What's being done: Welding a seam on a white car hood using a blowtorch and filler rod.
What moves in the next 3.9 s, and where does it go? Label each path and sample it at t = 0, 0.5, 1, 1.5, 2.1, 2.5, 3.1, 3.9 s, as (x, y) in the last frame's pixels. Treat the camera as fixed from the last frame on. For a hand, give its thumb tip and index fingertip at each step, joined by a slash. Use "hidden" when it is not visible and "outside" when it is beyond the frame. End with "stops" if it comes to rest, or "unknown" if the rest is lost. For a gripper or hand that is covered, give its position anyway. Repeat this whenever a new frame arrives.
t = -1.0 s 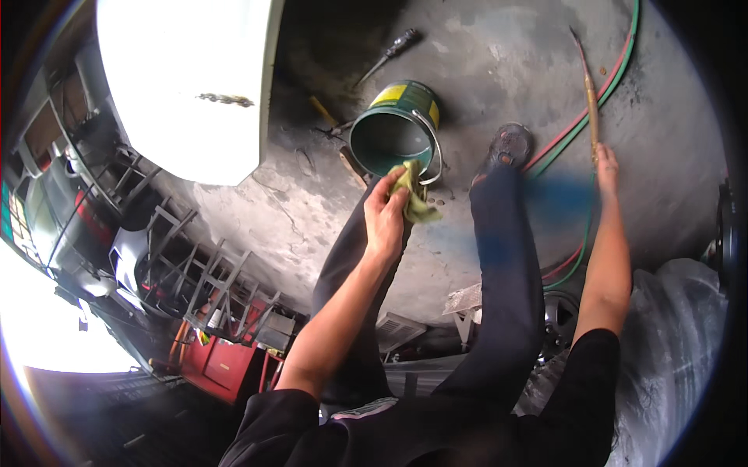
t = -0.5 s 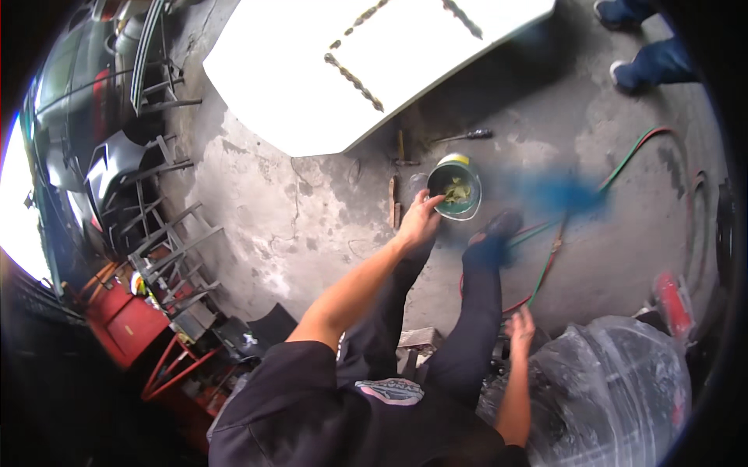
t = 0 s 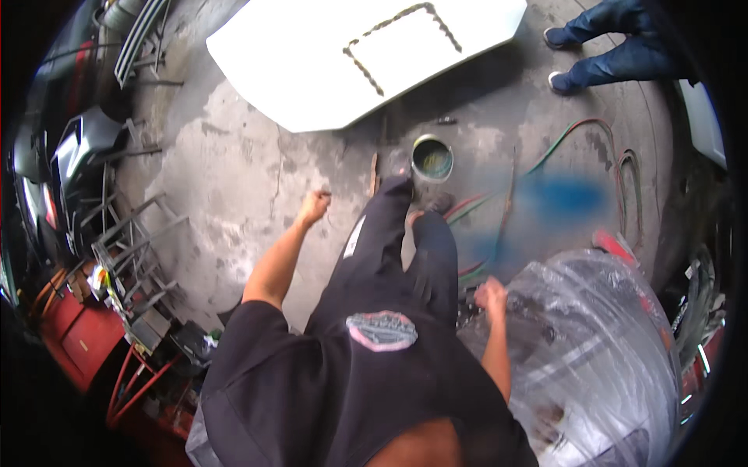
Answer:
left hand: (328, 201)/(330, 195) (310, 275)/(313, 269) (281, 267)/(282, 261) (270, 240)/(267, 233) (268, 231)/(262, 218) (287, 237)/(284, 230) (314, 259)/(312, 251) (279, 239)/(280, 232)
right hand: (486, 286)/(486, 278) (471, 275)/(473, 265) (454, 304)/(457, 293) (428, 263)/(430, 251) (404, 307)/(409, 295) (422, 298)/(424, 285) (430, 460)/(405, 448) outside

